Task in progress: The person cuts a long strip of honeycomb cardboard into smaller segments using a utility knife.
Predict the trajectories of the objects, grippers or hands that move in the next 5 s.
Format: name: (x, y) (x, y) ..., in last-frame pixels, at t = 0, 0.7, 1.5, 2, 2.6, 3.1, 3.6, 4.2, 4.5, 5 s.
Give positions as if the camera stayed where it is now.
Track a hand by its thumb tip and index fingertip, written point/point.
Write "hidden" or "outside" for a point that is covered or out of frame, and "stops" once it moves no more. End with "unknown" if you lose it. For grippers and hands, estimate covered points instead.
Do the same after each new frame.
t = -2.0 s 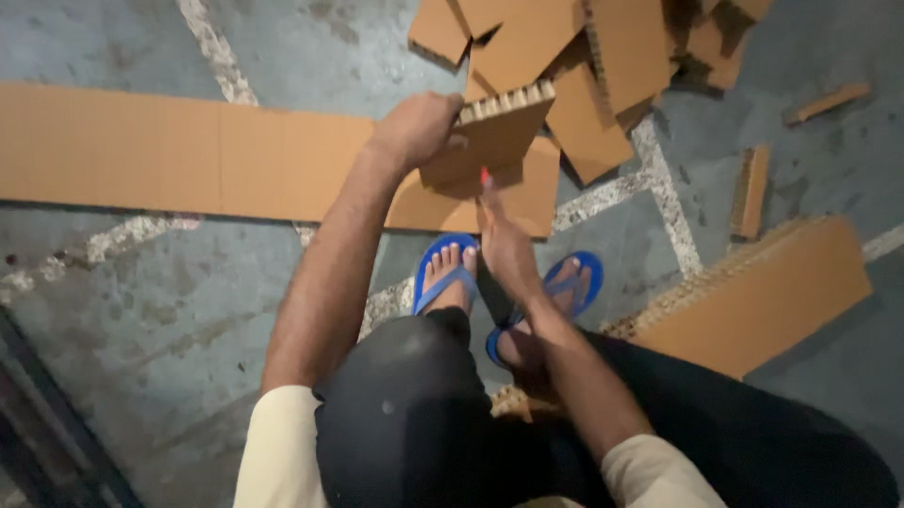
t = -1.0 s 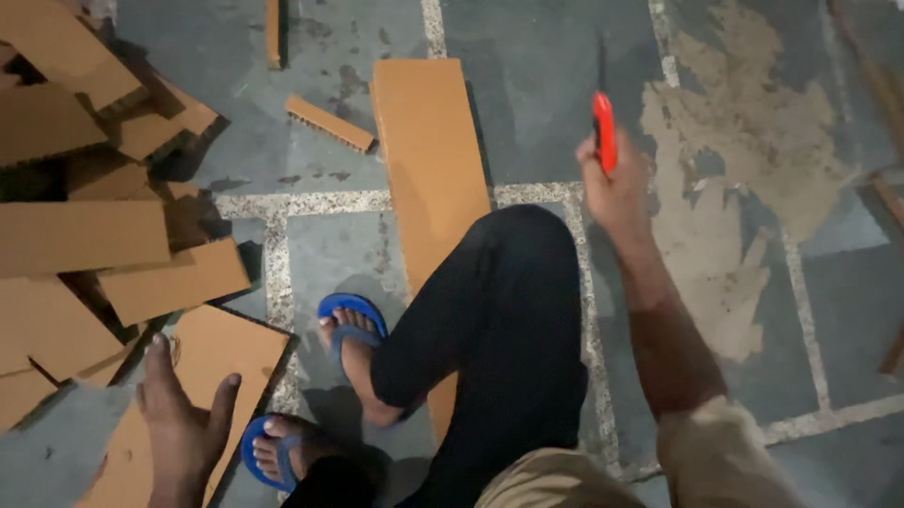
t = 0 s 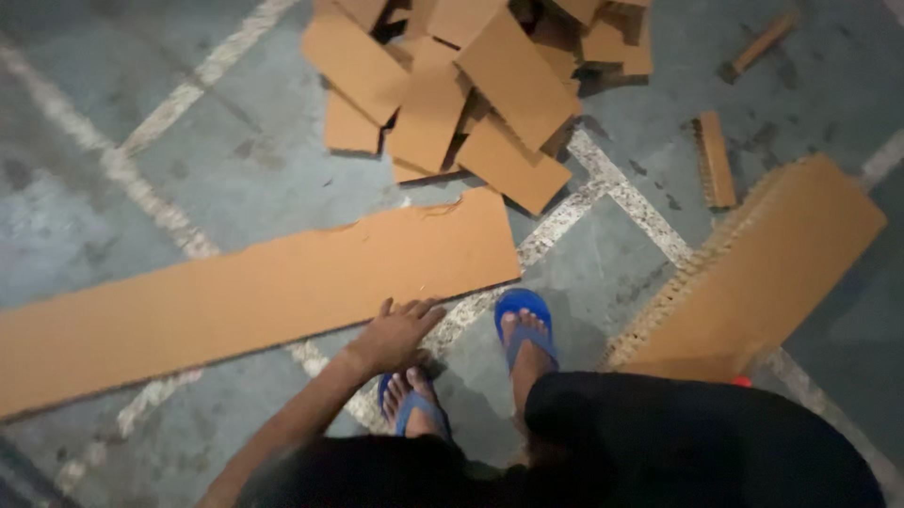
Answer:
orange utility knife: (740, 381) (722, 371) (831, 361) (786, 353) (640, 157) (351, 214) (515, 182) (479, 185) (448, 147) (468, 124)
long honeycomb cardboard strip: (749, 282) (661, 286) (779, 294) (794, 173) (217, 106) (106, 267) (192, 269) (155, 277) (98, 349) (20, 380)
left hand: (422, 357)/(439, 313) (609, 334)/(603, 291) (736, 289)/(729, 273) (742, 125)/(752, 69) outside outside (376, 189)/(366, 154) (323, 226)/(325, 211) (338, 246)/(328, 228) (338, 211)/(319, 179)
right hand: (654, 309)/(653, 317) (705, 363)/(698, 357) (800, 357)/(795, 358) (754, 345)/(747, 342) (642, 181)/(639, 145) (393, 195)/(363, 170) (506, 200)/(517, 173) (479, 200)/(478, 174) (467, 150)/(452, 138) (470, 138)/(469, 114)

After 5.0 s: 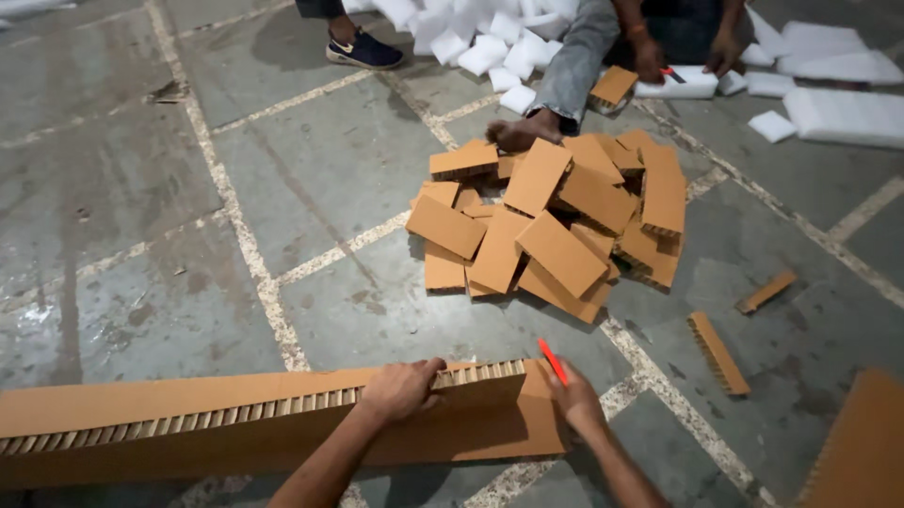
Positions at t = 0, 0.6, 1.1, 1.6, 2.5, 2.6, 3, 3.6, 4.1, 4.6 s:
orange utility knife: (552, 363) (577, 231) (597, 324) (596, 399) (562, 367) (563, 364) (560, 409) (567, 379) (553, 358) (554, 392)
long honeycomb cardboard strip: (240, 430) (244, 420) (248, 396) (308, 397) (351, 385) (353, 381) (360, 378) (371, 378) (378, 371) (380, 374)
left hand: (442, 397)/(436, 369) (449, 397)/(441, 369) (465, 376)/(458, 354) (481, 365)/(478, 356) (502, 352)/(499, 334) (503, 352)/(498, 334) (504, 350)/(497, 333) (511, 352)/(499, 339) (521, 346)/(508, 326) (524, 341)/(512, 325)
right hand: (552, 374)/(555, 356) (582, 261)/(581, 233) (583, 351)/(583, 344) (586, 419)/(586, 412) (564, 408)/(569, 369) (562, 404)/(568, 367) (565, 447)/(568, 406) (569, 420)/(580, 383) (551, 402)/(558, 361) (556, 437)/(561, 391)

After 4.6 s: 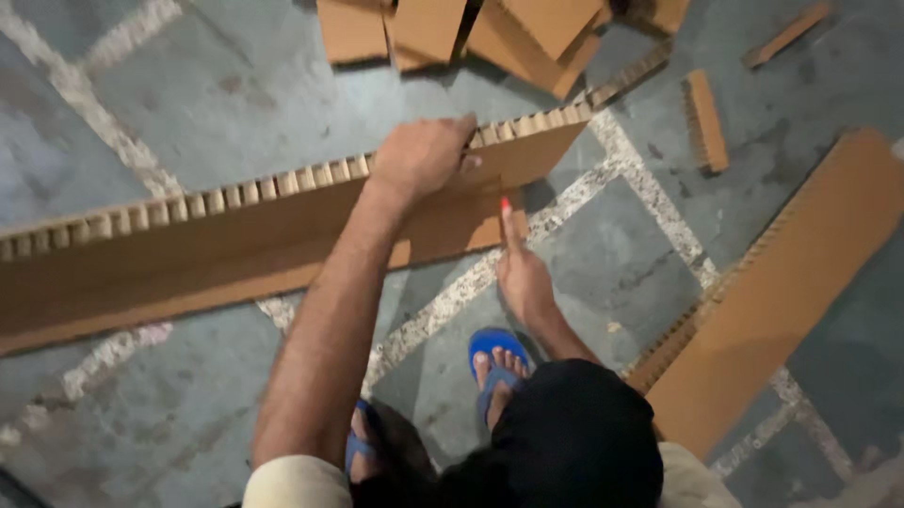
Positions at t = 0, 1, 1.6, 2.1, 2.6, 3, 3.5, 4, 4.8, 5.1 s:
orange utility knife: (506, 207) (529, 181) (529, 181) (508, 220) (568, 193) (528, 171) (505, 212) (573, 185) (528, 176) (522, 167)
long honeycomb cardboard strip: (275, 226) (274, 227) (281, 225) (278, 224) (238, 234) (275, 227) (270, 223) (242, 232) (274, 226) (288, 221)
left hand: (479, 158)/(461, 133) (483, 166)/(463, 138) (480, 162)/(463, 137) (484, 157)/(469, 132) (420, 183)/(407, 153) (480, 155)/(461, 129) (478, 154)/(461, 124) (419, 174)/(405, 150) (471, 162)/(457, 130) (474, 161)/(461, 129)
right hand: (506, 255)/(515, 207) (521, 233)/(536, 185) (525, 235)/(538, 184) (514, 251)/(518, 211) (557, 236)/(586, 189) (524, 226)/(538, 173) (512, 251)/(516, 204) (565, 225)/(600, 181) (523, 228)/(538, 176) (517, 222)/(529, 174)

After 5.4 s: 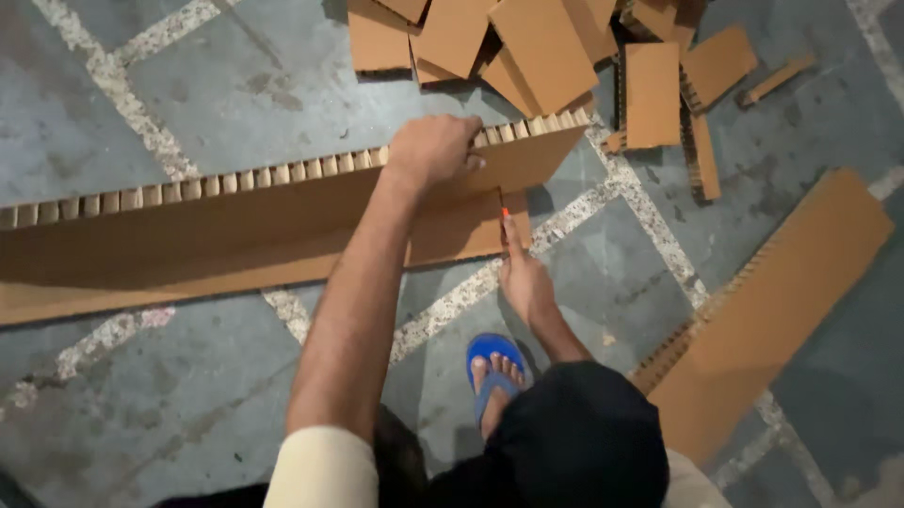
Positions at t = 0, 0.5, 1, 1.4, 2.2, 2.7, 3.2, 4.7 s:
orange utility knife: (504, 216) (610, 179) (529, 170) (523, 179) (539, 178) (527, 177) (524, 168) (529, 173)
long honeycomb cardboard strip: (282, 212) (227, 224) (281, 213) (296, 203) (309, 207) (305, 210) (309, 206) (343, 206)
small cardboard segment: hidden (668, 32) (655, 1) stops
left hand: (477, 161)/(463, 138) (422, 174)/(415, 152) (488, 156)/(474, 133) (494, 156)/(480, 131) (473, 165)/(460, 138) (480, 160)/(470, 133) (485, 159)/(477, 130) (482, 164)/(467, 138)
right hand: (507, 266)/(513, 218) (584, 216)/(614, 171) (525, 222)/(539, 172) (515, 228)/(529, 183) (536, 226)/(557, 177) (523, 231)/(535, 181) (518, 224)/(533, 173) (523, 225)/(538, 174)

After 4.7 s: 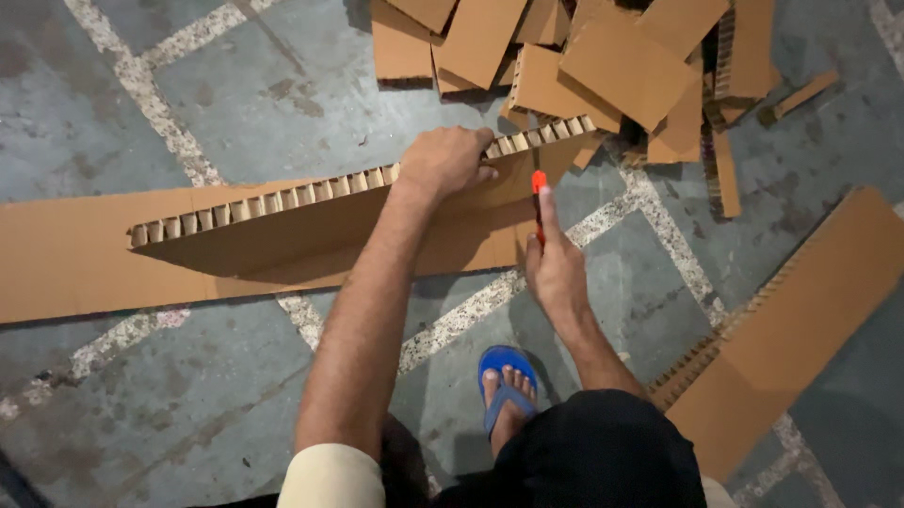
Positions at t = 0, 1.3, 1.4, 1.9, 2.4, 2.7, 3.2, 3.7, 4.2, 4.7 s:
orange utility knife: (540, 186) (586, 185) (585, 185) (533, 183) (536, 181) (538, 182) (531, 182) (564, 204) (554, 187) (535, 173)
long honeycomb cardboard strip: (353, 214) (314, 231) (311, 227) (396, 206) (396, 198) (397, 198) (402, 193) (371, 213) (453, 187) (449, 186)
small cardboard segment: hidden (609, 64) (658, 165) stops
small cardboard segment: hidden hidden hidden hidden hidden hidden hidden (546, 86) (553, 9) (553, 9)
left hand: (493, 176)/(479, 149) (441, 190)/(426, 165) (401, 198)/(390, 172) (482, 176)/(467, 151) (483, 173)/(469, 145) (485, 174)/(471, 147) (487, 168)/(476, 138) (475, 180)/(466, 157) (480, 177)/(468, 154) (484, 171)/(472, 145)
right hand: (532, 237)/(549, 187) (566, 227)/(592, 176) (570, 229)/(602, 177) (531, 235)/(544, 185) (534, 235)/(546, 184) (535, 234)/(549, 183) (527, 236)/(538, 185) (563, 238)/(572, 190) (547, 234)/(571, 188) (534, 227)/(545, 175)

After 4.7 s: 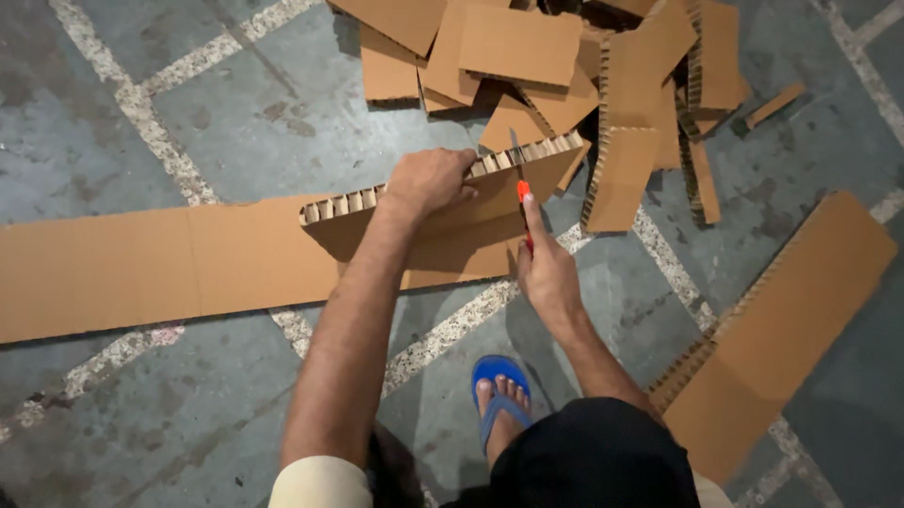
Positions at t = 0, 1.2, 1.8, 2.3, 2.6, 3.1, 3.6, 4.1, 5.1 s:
orange utility knife: (524, 193) (554, 192) (611, 209) (529, 222) (530, 217) (534, 215) (530, 204) (517, 257) (525, 211)
long honeycomb cardboard strip: (441, 207) (403, 225) (451, 216) (481, 204) (483, 205) (485, 204) (487, 201) (455, 205) (499, 184)
small cardboard segment: hidden hidden hidden hidden hidden hidden hidden (537, 155) (563, 92)
left hand: (474, 192)/(462, 167) (388, 220)/(378, 200) (429, 207)/(423, 191) (473, 198)/(466, 175) (475, 200)/(467, 174) (477, 203)/(468, 173) (482, 201)/(472, 171) (475, 192)/(471, 166) (474, 194)/(465, 167)
right hand: (525, 245)/(533, 195) (570, 226)/(561, 183) (596, 237)/(624, 196) (530, 271)/(539, 223) (530, 268)/(539, 222) (532, 263)/(544, 217) (525, 257)/(536, 211) (528, 282)/(529, 237) (526, 262)/(533, 214)

